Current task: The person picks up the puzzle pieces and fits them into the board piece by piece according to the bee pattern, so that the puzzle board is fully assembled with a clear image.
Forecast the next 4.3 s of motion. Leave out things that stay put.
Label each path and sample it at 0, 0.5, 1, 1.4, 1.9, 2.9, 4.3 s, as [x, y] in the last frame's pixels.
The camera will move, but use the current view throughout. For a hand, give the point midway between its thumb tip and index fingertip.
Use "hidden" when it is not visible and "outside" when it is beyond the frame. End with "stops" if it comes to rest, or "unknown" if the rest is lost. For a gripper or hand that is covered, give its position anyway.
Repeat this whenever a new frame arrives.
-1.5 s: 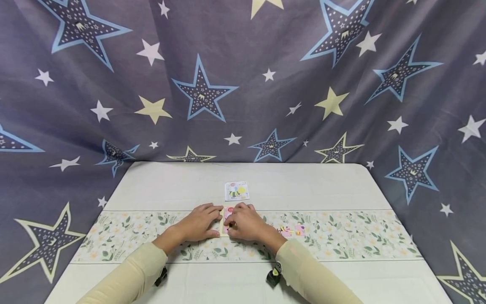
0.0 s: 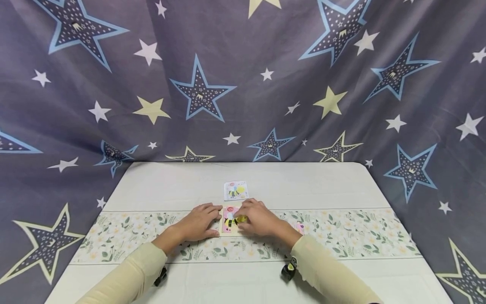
pink puzzle piece with bee stripes: hidden hidden hidden [285, 230] [284, 230] [263, 226] [235, 228]
right hand: [231, 221] [250, 217] [267, 221] [278, 228] [278, 229] [256, 225] [229, 227]

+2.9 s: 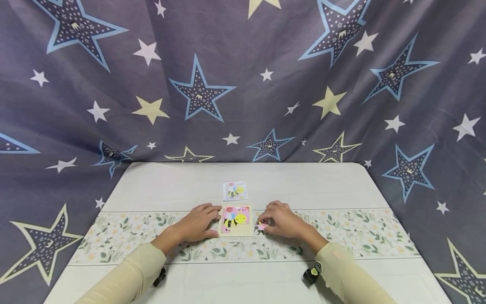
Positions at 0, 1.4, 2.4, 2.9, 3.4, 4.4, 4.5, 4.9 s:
pink puzzle piece with bee stripes: [262, 226] [235, 228] stops
pink puzzle piece with flower: [299, 228] [299, 228] hidden hidden hidden [299, 229] [299, 229] [289, 228]
right hand: [255, 225] [229, 227] [239, 221] [262, 217] [281, 219] [291, 229] [290, 229] [280, 228]

